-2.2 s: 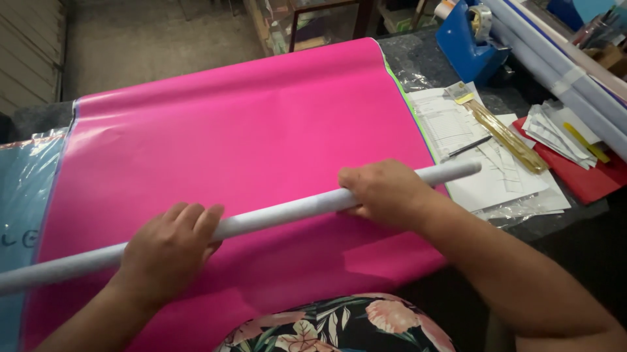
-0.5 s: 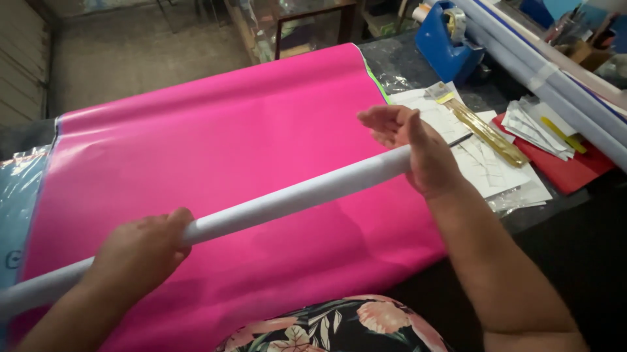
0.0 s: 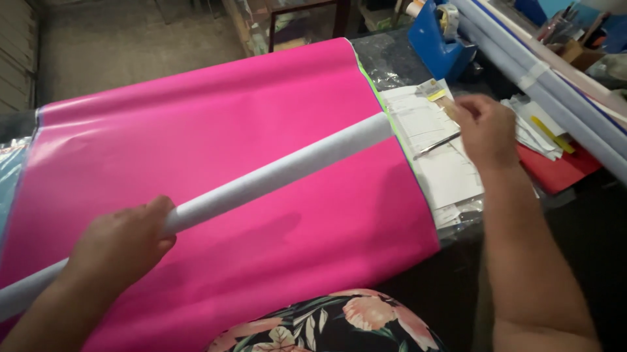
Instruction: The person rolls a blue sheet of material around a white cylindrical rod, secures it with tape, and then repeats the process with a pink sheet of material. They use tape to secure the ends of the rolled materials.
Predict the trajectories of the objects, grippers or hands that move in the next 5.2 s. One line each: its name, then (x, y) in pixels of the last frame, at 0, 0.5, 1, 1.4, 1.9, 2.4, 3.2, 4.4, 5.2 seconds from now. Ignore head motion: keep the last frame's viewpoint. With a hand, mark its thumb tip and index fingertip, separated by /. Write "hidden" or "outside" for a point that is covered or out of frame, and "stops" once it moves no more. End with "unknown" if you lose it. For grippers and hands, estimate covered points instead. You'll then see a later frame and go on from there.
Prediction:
rolled blue sheet with white backing: (186, 215) (267, 177) (268, 174) (258, 173) (277, 172) (278, 163) (303, 148) (323, 124) (300, 128)
white paper strip: hidden (457, 152) (456, 141) (398, 128) (321, 154) (303, 161) (297, 151) (314, 129) (287, 139)
white paper strip with black mark: hidden hidden (442, 127) (383, 131) (382, 137) stops
left hand: (169, 235)/(160, 224) (260, 197)/(250, 180) (273, 189)/(261, 174) (265, 186)/(254, 173) (271, 176)/(264, 133) (274, 173)/(277, 157) (308, 181)/(307, 172) (318, 147)/(308, 156) (258, 168)/(277, 166)
right hand: (454, 106)/(455, 104) (453, 149)/(459, 141) (456, 133)/(455, 134) (399, 117)/(401, 114) (319, 143)/(325, 143) (306, 165)/(317, 151) (315, 150)/(315, 143) (329, 142)/(334, 120) (481, 69)/(492, 74)

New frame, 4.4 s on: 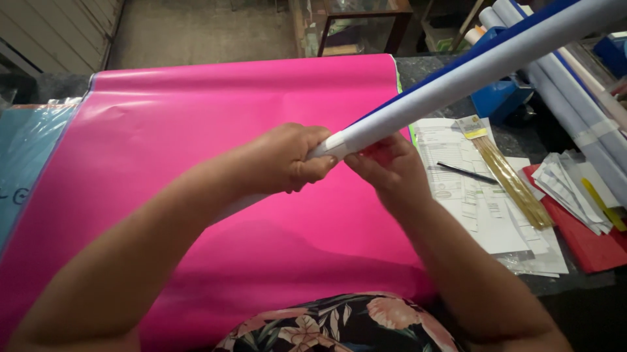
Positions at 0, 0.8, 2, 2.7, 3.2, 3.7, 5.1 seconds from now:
rolled blue sheet with white backing: (343, 143) (322, 138) (330, 145) (363, 172) (368, 178) (370, 179) (367, 173)
white paper strip: (333, 146) (304, 150) (317, 155) (360, 177) (365, 183) (365, 184) (361, 178)
small black tape dispenser: hidden hidden (478, 157) (363, 186) (457, 116) stops
left hand: (331, 165)/(319, 172) (269, 172)/(289, 173) (302, 172)/(309, 178) (355, 186)/(353, 197) (359, 195)/(355, 201) (360, 195)/(353, 201) (361, 188)/(358, 199)
right hand: (347, 161)/(357, 140) (540, 112)/(552, 120) (478, 189)/(500, 182) (383, 191)/(381, 194) (392, 198)/(390, 199) (399, 201)/(406, 205) (371, 186)/(376, 194)

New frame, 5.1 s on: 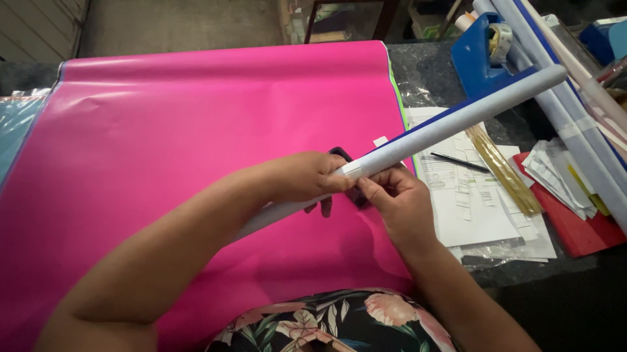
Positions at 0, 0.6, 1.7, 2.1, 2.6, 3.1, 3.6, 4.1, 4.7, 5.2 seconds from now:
rolled blue sheet with white backing: (358, 169) (367, 171) (307, 175) (320, 190) (444, 189) (599, 17) (581, 96) hidden hidden hidden
white paper strip: (351, 172) (363, 173) (305, 175) (328, 190) (443, 188) hidden hidden hidden hidden hidden
left hand: (351, 182)/(348, 194) (358, 175)/(360, 208) (307, 191)/(287, 180) (324, 203)/(309, 195) (229, 171)/(225, 174) (190, 238)/(171, 218) (42, 321)/outside outside outside outside
right hand: (361, 180)/(366, 188) (365, 183)/(386, 181) (436, 127)/(462, 119) (364, 223)/(372, 184) (479, 193)/(482, 191) (412, 289)/(419, 290) (489, 178)/(495, 160) (335, 311)/(331, 289) (257, 343)/(251, 321) (253, 319)/(249, 294)

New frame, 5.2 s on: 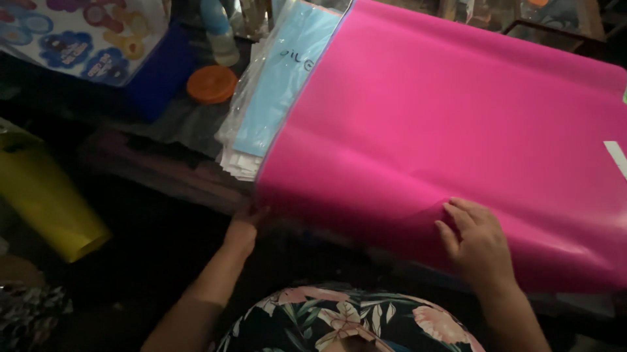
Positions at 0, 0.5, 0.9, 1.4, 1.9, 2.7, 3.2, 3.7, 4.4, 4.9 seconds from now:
large pink sheet: (451, 147) (449, 121) (438, 127) (443, 135) (444, 137) (466, 138) (473, 133) (480, 125) stops
left hand: (269, 207)/(265, 197) (278, 220)/(281, 221) (294, 216)/(303, 216) (295, 214)/(306, 213) (292, 203)/(298, 214) (315, 206)/(314, 199) (293, 141)/(297, 135) (308, 89)/(299, 95) (396, 225)/(442, 180) (370, 234)/(389, 223)
right hand: (440, 224)/(446, 205) (321, 233)/(315, 226) (301, 224)/(302, 212) (304, 222)/(306, 206) (302, 220)/(301, 214) (320, 210)/(321, 204) (468, 291)/(460, 280) outside (609, 290)/(597, 289) (592, 334)/(589, 328)

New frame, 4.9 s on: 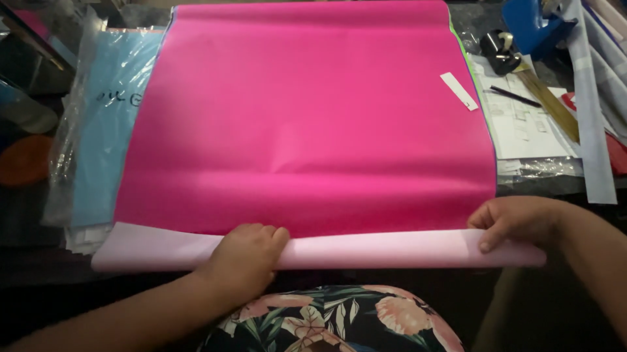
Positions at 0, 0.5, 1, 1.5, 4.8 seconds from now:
left hand: (264, 273)/(276, 253) (265, 279)/(273, 269) (186, 272)/(207, 249) (110, 293)/(130, 277) unknown
right hand: (484, 254)/(483, 247) (412, 303)/(409, 237) (436, 278)/(413, 248) (445, 267)/(442, 260) (533, 231)/(531, 224)

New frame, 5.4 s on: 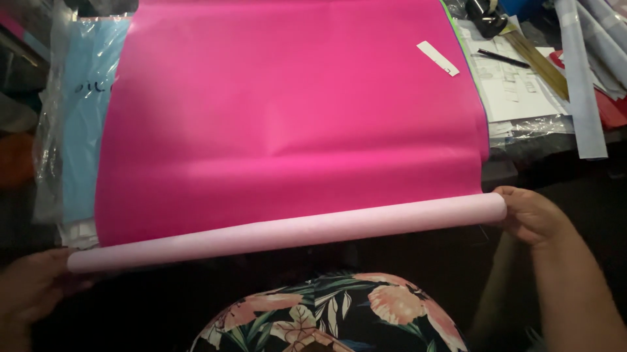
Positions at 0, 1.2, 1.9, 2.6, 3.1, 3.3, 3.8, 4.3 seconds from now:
large pink sheet: (294, 98) (296, 96) (297, 92) (301, 89) (292, 90) (293, 85) (307, 60) outside
white paper strip with black mark: (438, 58) (438, 58) (438, 58) (438, 58) (442, 47) (501, 37) hidden hidden
left hand: (80, 258)/(89, 252) (266, 220)/(273, 205) (261, 200)/(266, 192) (254, 201)/(264, 193) (249, 215)/(254, 205) (247, 216)/(252, 202) (258, 160)/(258, 145) outside
right hand: (490, 201)/(493, 201) (489, 191)/(500, 171) (383, 207)/(360, 179) (407, 187)/(389, 177) (420, 82)/(430, 62) (459, 67)/(481, 61) (421, 149)/(401, 128) outside

